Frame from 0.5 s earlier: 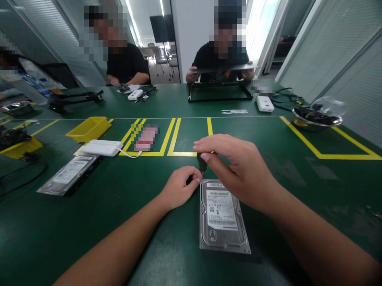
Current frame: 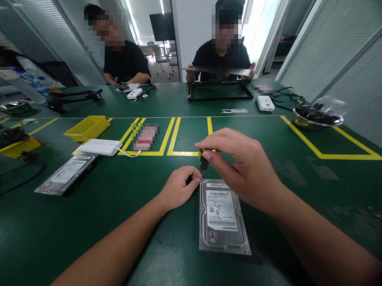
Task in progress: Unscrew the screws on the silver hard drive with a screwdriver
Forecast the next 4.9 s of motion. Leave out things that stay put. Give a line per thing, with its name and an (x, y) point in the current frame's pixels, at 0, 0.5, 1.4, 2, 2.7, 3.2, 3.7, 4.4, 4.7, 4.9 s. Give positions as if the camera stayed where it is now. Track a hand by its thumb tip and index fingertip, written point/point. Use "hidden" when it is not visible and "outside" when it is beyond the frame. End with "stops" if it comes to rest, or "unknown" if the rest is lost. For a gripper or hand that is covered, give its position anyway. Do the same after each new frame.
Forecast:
right hand: (207, 153)/(196, 151) (206, 155)/(196, 153) (210, 154)/(204, 155) (215, 154)/(195, 148) (199, 159)/(206, 152) (213, 153)/(199, 150) (211, 153)/(203, 147) (209, 154)/(198, 150) (211, 155)/(202, 153) (213, 154)/(200, 151)

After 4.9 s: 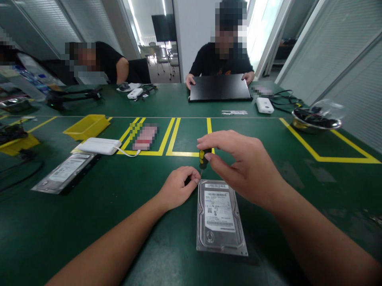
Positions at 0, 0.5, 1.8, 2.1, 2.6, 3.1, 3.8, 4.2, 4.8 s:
right hand: (211, 154)/(199, 151) (208, 156)/(202, 158) (207, 152)/(202, 153) (209, 154)/(199, 150) (206, 156)/(199, 157) (208, 156)/(195, 154) (209, 158)/(196, 156) (215, 154)/(197, 149) (197, 160)/(204, 151)

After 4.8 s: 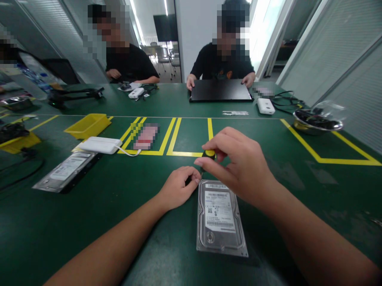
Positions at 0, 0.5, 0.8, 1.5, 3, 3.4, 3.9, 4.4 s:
right hand: (198, 161)/(205, 152) (197, 160)/(204, 152) (205, 156)/(192, 148) (213, 152)/(197, 145) (199, 155)/(198, 148) (195, 158)/(200, 151) (206, 148)/(197, 141) (212, 148)/(198, 142)

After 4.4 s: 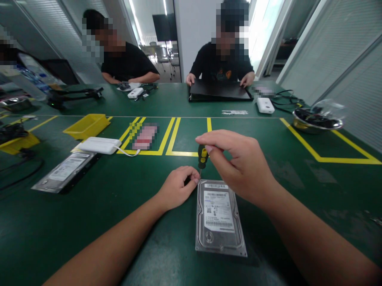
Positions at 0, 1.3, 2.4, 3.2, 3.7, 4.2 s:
black and yellow screwdriver: (202, 158) (202, 161) (204, 159) (243, 164) (287, 170) (260, 175)
left hand: (196, 179)/(197, 182) (197, 179)/(198, 181) (196, 180)/(198, 180) (197, 182)/(199, 180) (208, 192)/(202, 174) (220, 219)/(208, 172)
right hand: (210, 147)/(196, 141) (199, 155)/(201, 153) (194, 156)/(207, 154) unknown

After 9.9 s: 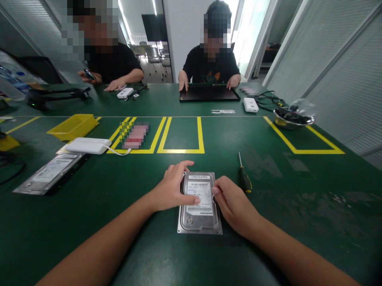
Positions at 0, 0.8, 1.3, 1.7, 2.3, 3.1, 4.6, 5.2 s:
left hand: (198, 201)/(194, 164) (225, 197)/(226, 190) (234, 182)/(235, 181) (223, 185)/(228, 181) (216, 175)/(217, 176) (210, 177)/(219, 176) (210, 172)/(215, 174) (211, 169)/(215, 172)
right hand: (214, 188)/(216, 195) (220, 186)/(222, 196) (231, 177)/(232, 188) (227, 175)/(227, 188) (218, 189)/(214, 179) (212, 203)/(210, 176) (210, 202)/(210, 182) (210, 203)/(209, 186)

